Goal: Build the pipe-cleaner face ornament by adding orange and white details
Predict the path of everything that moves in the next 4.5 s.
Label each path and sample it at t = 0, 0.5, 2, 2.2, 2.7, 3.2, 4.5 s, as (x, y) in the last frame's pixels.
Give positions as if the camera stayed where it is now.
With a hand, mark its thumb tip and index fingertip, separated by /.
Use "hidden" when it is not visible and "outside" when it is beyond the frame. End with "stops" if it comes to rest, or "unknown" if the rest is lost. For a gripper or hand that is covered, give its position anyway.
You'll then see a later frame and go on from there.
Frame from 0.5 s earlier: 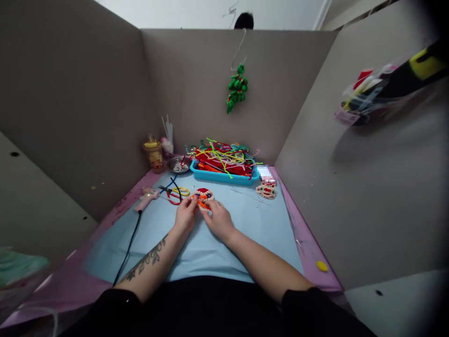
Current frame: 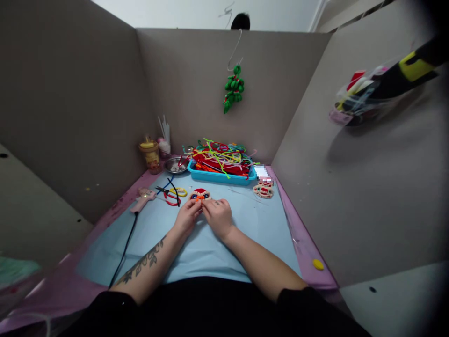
left hand: (202, 202)/(202, 202) (205, 210)/(206, 204) stops

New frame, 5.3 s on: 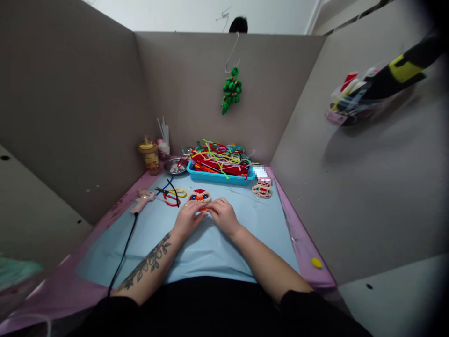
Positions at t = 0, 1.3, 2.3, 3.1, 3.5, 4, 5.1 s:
right hand: (207, 208)/(204, 209) (205, 211)/(202, 208) (209, 208)/(205, 206) (210, 207)/(211, 202) (210, 209)/(210, 203) (209, 209)/(210, 201) (207, 210)/(205, 203)

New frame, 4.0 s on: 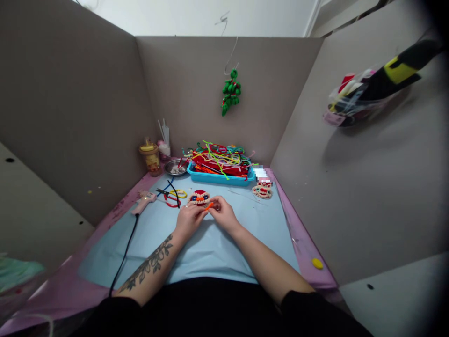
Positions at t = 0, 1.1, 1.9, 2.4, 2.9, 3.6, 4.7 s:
left hand: (207, 212)/(207, 211) (206, 211)/(207, 209) (207, 211)/(206, 211) (205, 211)/(205, 203) (198, 205)/(198, 203) (193, 205)/(191, 205) (191, 204)/(192, 203)
right hand: (210, 210)/(210, 202) (207, 211)/(206, 204) (207, 210)/(206, 211) (213, 206)/(209, 208) (214, 207)/(211, 202) (210, 206)/(204, 206) (210, 203)/(208, 203)

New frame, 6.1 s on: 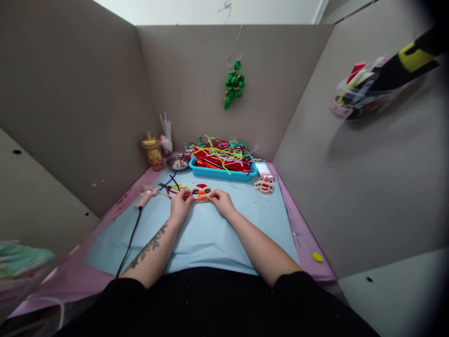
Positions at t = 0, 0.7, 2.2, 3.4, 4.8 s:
orange and white twisted pipe cleaner: (201, 198) (201, 198) (202, 198) (217, 204) (208, 201)
left hand: (193, 197)/(191, 194) (194, 199)/(193, 196) (193, 198)/(190, 197) (186, 195)/(185, 193) (207, 204)/(209, 205)
right hand: (211, 198)/(210, 198) (212, 197)/(209, 196) (212, 197)/(210, 196) (228, 200)/(225, 199) (211, 203)/(207, 201)

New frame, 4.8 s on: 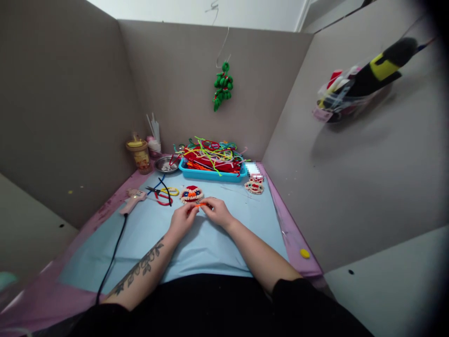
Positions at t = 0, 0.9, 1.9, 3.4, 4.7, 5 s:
orange and white twisted pipe cleaner: (199, 205) (200, 206) (138, 206) (194, 151) (176, 144) (165, 140)
scissors with red and yellow handles: (163, 195) (163, 195) (158, 194) (209, 169) (204, 164) (208, 179)
left hand: (198, 208)/(200, 208) (199, 209)/(201, 211) (135, 198)/(137, 199) (196, 153)/(194, 152) (177, 142)/(177, 146) (167, 138)/(169, 143)
right hand: (202, 207)/(198, 205) (201, 206)/(200, 209) (162, 200)/(164, 198) (201, 169)/(204, 175) (194, 165)/(201, 169) (208, 182)/(210, 185)

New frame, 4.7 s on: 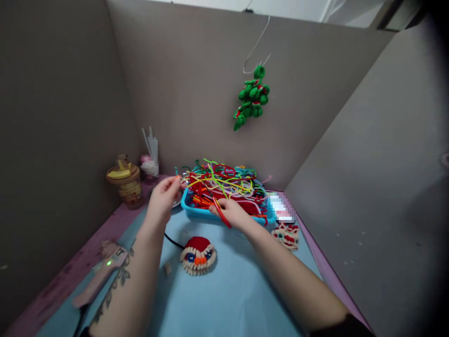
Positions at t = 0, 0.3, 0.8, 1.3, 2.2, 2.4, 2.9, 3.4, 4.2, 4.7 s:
orange and white twisted pipe cleaner: (180, 181) (164, 178) (220, 206) (244, 226) (245, 235) (242, 222) (239, 220) (238, 212) (238, 214) (234, 210)
scissors with red and yellow handles: (220, 212) (226, 233) (248, 254) (262, 261) stops
left hand: (182, 179)/(182, 181) (168, 176)/(169, 181) (223, 206)/(217, 219) (244, 230)/(245, 238) (249, 233)/(241, 248) (243, 229)/(242, 226) (235, 225)/(237, 208) (220, 213)/(219, 204) (220, 218)/(221, 210) (219, 210)/(219, 209)
right hand: (205, 211)/(215, 216) (224, 238)/(228, 243) (246, 247)/(245, 245) (247, 224)/(246, 225) (250, 230)/(246, 235) (257, 223)/(246, 217) (244, 221)/(239, 219) (259, 212)/(253, 212) (261, 212)/(255, 214) (253, 212)/(246, 207)

